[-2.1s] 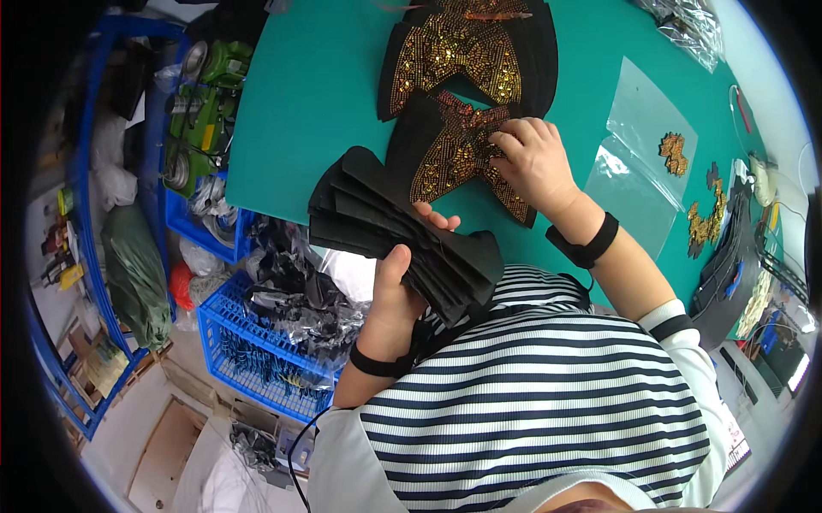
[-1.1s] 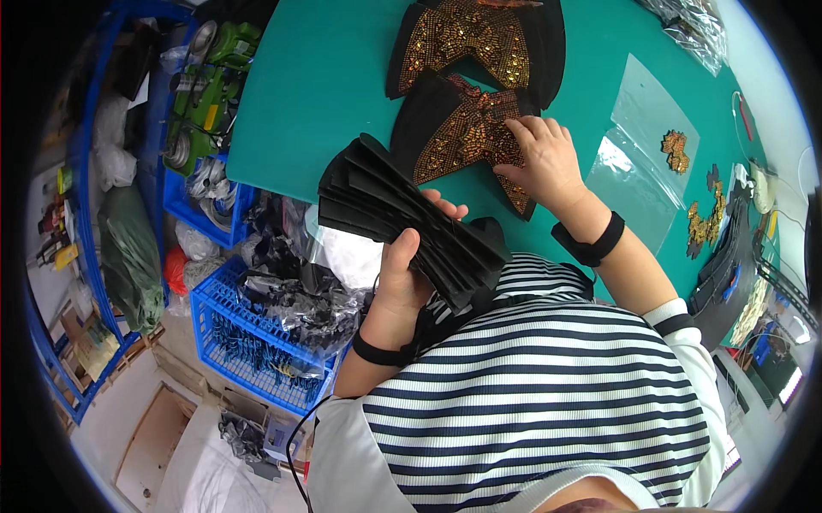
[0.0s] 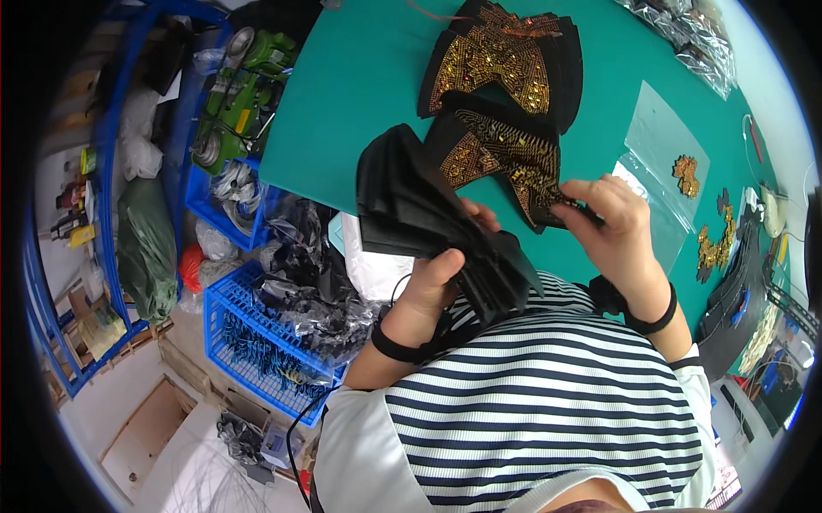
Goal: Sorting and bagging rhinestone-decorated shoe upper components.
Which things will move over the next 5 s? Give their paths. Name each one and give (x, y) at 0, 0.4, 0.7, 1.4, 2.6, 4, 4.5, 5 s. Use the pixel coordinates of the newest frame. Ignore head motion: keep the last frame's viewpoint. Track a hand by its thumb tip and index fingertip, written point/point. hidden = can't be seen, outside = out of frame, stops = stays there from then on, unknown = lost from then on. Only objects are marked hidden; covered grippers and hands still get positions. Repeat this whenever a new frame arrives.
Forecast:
stack of black-backed rhinestone shoe uppers: (437, 228) (449, 220) (460, 215) (615, 213) (671, 321) (686, 313) (683, 317) (678, 317)
single rhinestone shoe upper: (520, 151) (488, 194) (504, 192) hidden hidden hidden hidden hidden
clear plastic bag: (660, 180) (660, 180) (660, 180) (660, 180) (660, 180) (660, 180) (666, 189) (690, 217)
bunch of small rhinestone appliques: (686, 176) (686, 176) (686, 176) (686, 176) (686, 176) (675, 194) (674, 183) (697, 207)
left hand: (453, 256)/(479, 206) (499, 253)/(518, 193) (521, 268)/(536, 189) (611, 273)/(614, 231) (716, 295)/(663, 300) (671, 189)/(664, 166) (671, 180)/(664, 158) (696, 207)/(695, 194)
right hand: (560, 211)/(564, 190) (539, 252)/(537, 224) (550, 261)/(552, 228) (595, 294)/(608, 247) (679, 322)/(686, 305) (680, 328)/(685, 313) stops

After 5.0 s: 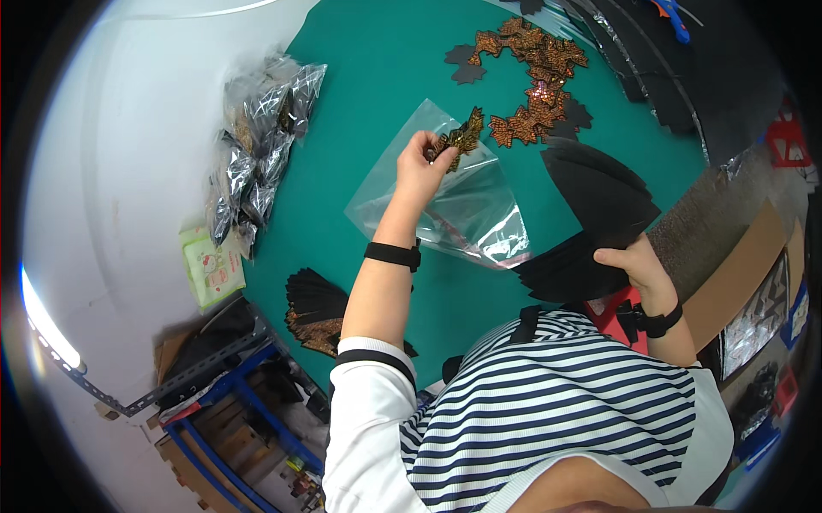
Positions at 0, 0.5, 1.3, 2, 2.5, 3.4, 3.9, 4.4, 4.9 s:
stack of black-backed rhinestone shoe uppers: (593, 228) (599, 232) (586, 236) (588, 253) (589, 256) (583, 279) (592, 287) stops
clear plastic bag: (443, 195) (394, 138) (400, 160) (400, 163) (439, 227) (451, 212) (451, 221) (453, 212) (455, 202)
bunch of small rhinestone appliques: (460, 137) (491, 91) hidden hidden hidden hidden hidden hidden hidden
left hand: (452, 150)/(438, 144) (458, 165)/(434, 142) (388, 221)/(381, 201) (403, 214)/(398, 213) (494, 273)/(485, 266) (472, 241)/(469, 231) (495, 240)/(490, 231) (532, 204)/(524, 192) (532, 196)/(526, 190)
right hand: (598, 256)/(599, 210) (601, 258)/(605, 215) (591, 257)/(595, 209) (592, 278)/(596, 229) (603, 266)/(584, 233) (590, 280)/(582, 263) (597, 293)/(593, 270) (593, 296)/(590, 271) (591, 297)/(587, 271)

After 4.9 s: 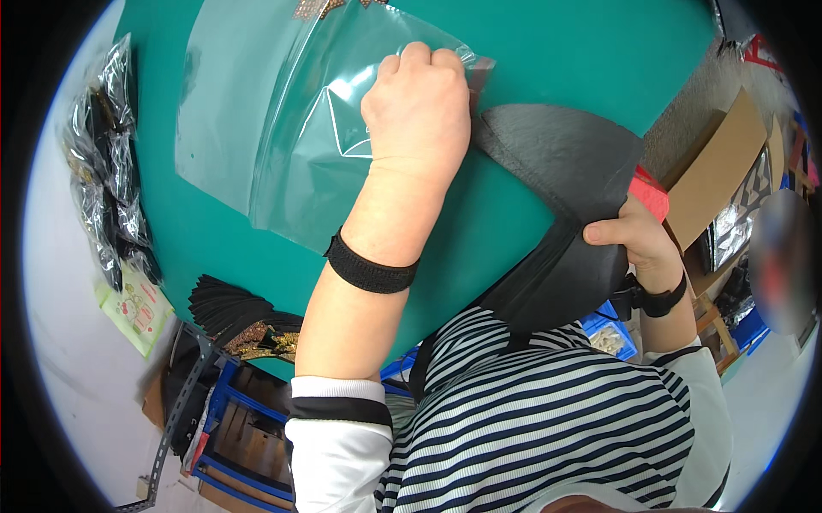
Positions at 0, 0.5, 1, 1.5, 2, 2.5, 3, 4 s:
stack of black-backed rhinestone shoe uppers: (575, 212) (577, 213) (548, 210) (529, 229) (513, 225) (516, 202) (518, 187) hidden
clear plastic bag: (321, 122) (323, 115) (306, 133) (290, 145) (285, 150) (270, 144) (275, 137) (283, 136)
left hand: (453, 75)/(441, 67) (444, 75)/(435, 69) (447, 79)/(437, 81) (423, 99)/(423, 89) (425, 120)/(423, 110) (409, 122)/(408, 114) (422, 134)/(365, 114) (378, 159)/(349, 149)
right hand: (590, 232)/(570, 182) (598, 242)/(575, 181) (575, 234)/(547, 174) (543, 242)/(527, 193) (510, 259)/(506, 205) (521, 222)/(518, 189) (528, 203)/(528, 172) unknown

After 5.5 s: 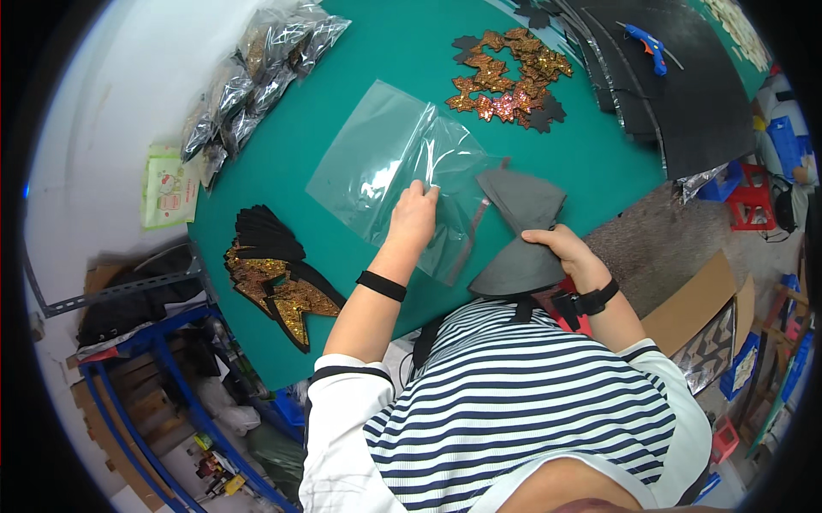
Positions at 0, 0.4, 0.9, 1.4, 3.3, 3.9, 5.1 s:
stack of black-backed rhinestone shoe uppers: (521, 231) (524, 235) (508, 227) (488, 223) (485, 198) (483, 186) (424, 182)
clear plastic bag: (405, 173) (400, 178) (406, 175) (415, 164) (428, 118) (394, 158) (363, 215)
left hand: (424, 208)/(431, 189) (434, 208)/(448, 165) (436, 201)/(454, 155) (453, 200)/(470, 152) (397, 186)/(388, 179) (408, 222)/(405, 219) (482, 156)/(478, 141)
right hand: (526, 234)/(526, 234) (532, 232)/(524, 225) (514, 229)/(510, 225) (489, 225)/(490, 222) (500, 192)/(490, 199) (494, 179)/(485, 185) (439, 220)/(445, 209)

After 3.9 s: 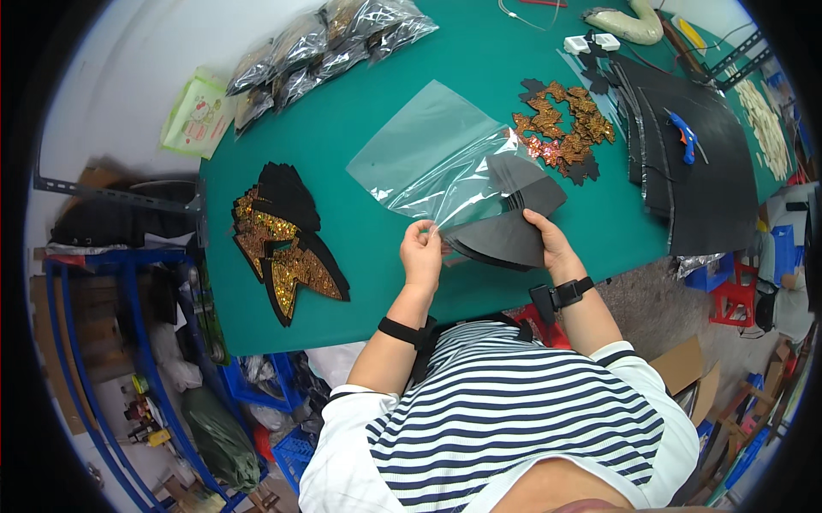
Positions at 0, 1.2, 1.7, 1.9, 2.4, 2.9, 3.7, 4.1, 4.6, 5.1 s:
stack of black-backed rhinestone shoe uppers: (514, 215) (463, 194) (467, 216) (474, 208) (440, 202) (440, 200) (444, 194) (427, 184) (411, 186) (407, 187)
clear plastic bag: (443, 164) (397, 208) (436, 189) (446, 188) (438, 200) (421, 199) (453, 209) (450, 216) (437, 208) (441, 210)
left hand: (437, 226)/(434, 223) (524, 189)/(523, 174) (563, 250)/(565, 245) (479, 255)/(450, 232) (470, 285)/(477, 306) (506, 205)/(509, 199) (432, 260)/(425, 266) (453, 283)/(461, 290) (440, 276)/(448, 286) (439, 282)/(445, 289)
right hand: (526, 212)/(515, 215) (467, 234)/(471, 226) (462, 221)/(472, 224) (475, 209)/(468, 213) (448, 201)/(439, 205) (457, 232)/(454, 219) (453, 193)/(444, 195) (438, 183)/(435, 185) (419, 185)/(423, 189) (452, 207)/(443, 212)

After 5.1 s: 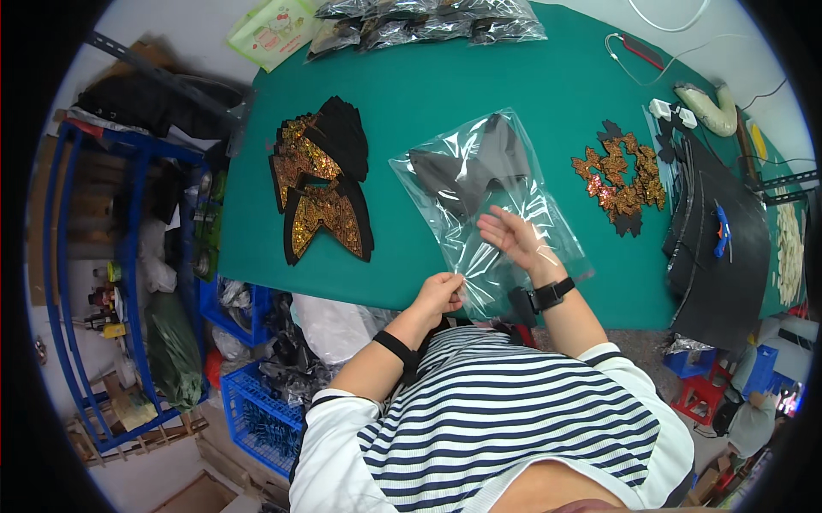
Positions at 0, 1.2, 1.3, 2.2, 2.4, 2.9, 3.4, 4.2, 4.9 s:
clear plastic bag: (491, 208) (505, 193) stops
red tie string: hidden (292, 139) (292, 139) (292, 139) (286, 144) (302, 113) (303, 83) stops
left hand: (464, 275)/(466, 284) (312, 189)/(325, 187) (309, 186)/(323, 185) (310, 167)/(324, 170) (314, 169)/(327, 173) (313, 165)/(325, 172) (309, 165)/(319, 175) (307, 161)/(327, 163) (303, 162)/(333, 154)
right hand: (504, 210)/(492, 210) (369, 224)/(375, 205) (361, 217)/(368, 199) (315, 134)/(316, 118) (317, 135)/(322, 129) (336, 77)/(342, 79) (417, 62)/(424, 60) (309, 126)/(325, 112) (310, 150)/(317, 123)

